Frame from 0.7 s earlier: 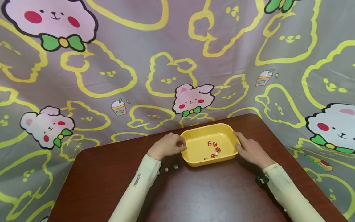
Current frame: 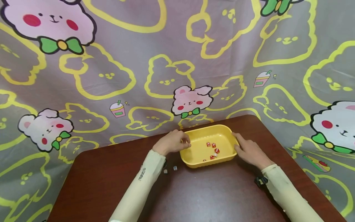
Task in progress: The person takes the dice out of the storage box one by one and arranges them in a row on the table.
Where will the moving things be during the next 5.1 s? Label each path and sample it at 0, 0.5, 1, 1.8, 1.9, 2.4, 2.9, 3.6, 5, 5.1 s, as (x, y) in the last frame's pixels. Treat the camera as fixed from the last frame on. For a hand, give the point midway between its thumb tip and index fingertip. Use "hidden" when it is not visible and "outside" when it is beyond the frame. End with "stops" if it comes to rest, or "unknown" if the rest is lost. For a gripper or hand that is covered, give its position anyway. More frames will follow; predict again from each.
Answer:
left hand: (190, 146) (195, 143) (200, 141) (212, 144) (215, 146) (220, 152) (217, 155) (215, 156) (207, 150) (205, 149)

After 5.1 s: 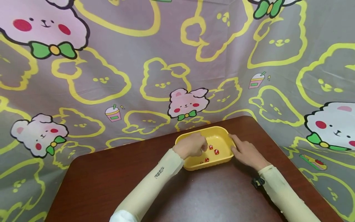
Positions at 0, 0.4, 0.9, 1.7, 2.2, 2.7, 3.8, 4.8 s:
white die: hidden hidden hidden hidden hidden (159, 163) (136, 177) (129, 184)
left hand: (202, 151) (195, 150) (189, 150) (176, 153) unknown

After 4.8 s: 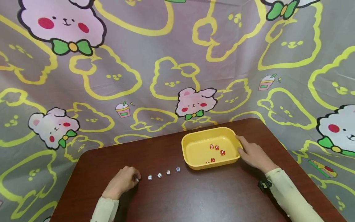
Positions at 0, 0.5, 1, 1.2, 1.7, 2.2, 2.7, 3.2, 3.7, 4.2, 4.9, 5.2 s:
left hand: (137, 181) (137, 181) (138, 181) (139, 179) (146, 169) (157, 156) (164, 151) (173, 145) (180, 141) (187, 137) (196, 131) (199, 129)

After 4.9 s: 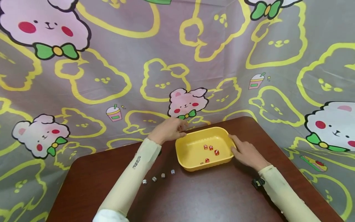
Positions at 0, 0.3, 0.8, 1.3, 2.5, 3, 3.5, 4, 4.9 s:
left hand: (188, 132) (192, 130) (198, 128) (205, 132) (212, 141) (209, 146) (205, 148) (205, 147) (207, 144)

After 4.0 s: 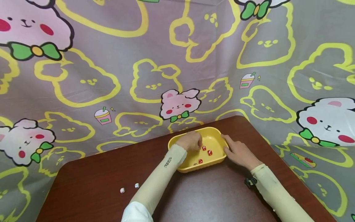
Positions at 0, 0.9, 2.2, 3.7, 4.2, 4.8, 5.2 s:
red die: (199, 146) (199, 142) (184, 149) (157, 165) (149, 172) (139, 181) (130, 190)
left hand: (198, 148) (200, 145) (185, 150) (161, 167) (152, 175) (141, 183) (132, 191)

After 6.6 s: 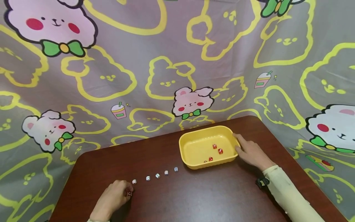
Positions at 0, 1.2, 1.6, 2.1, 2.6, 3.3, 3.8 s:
left hand: (130, 196) (132, 199) (133, 197) (138, 191) (146, 181) (158, 169) (167, 159)

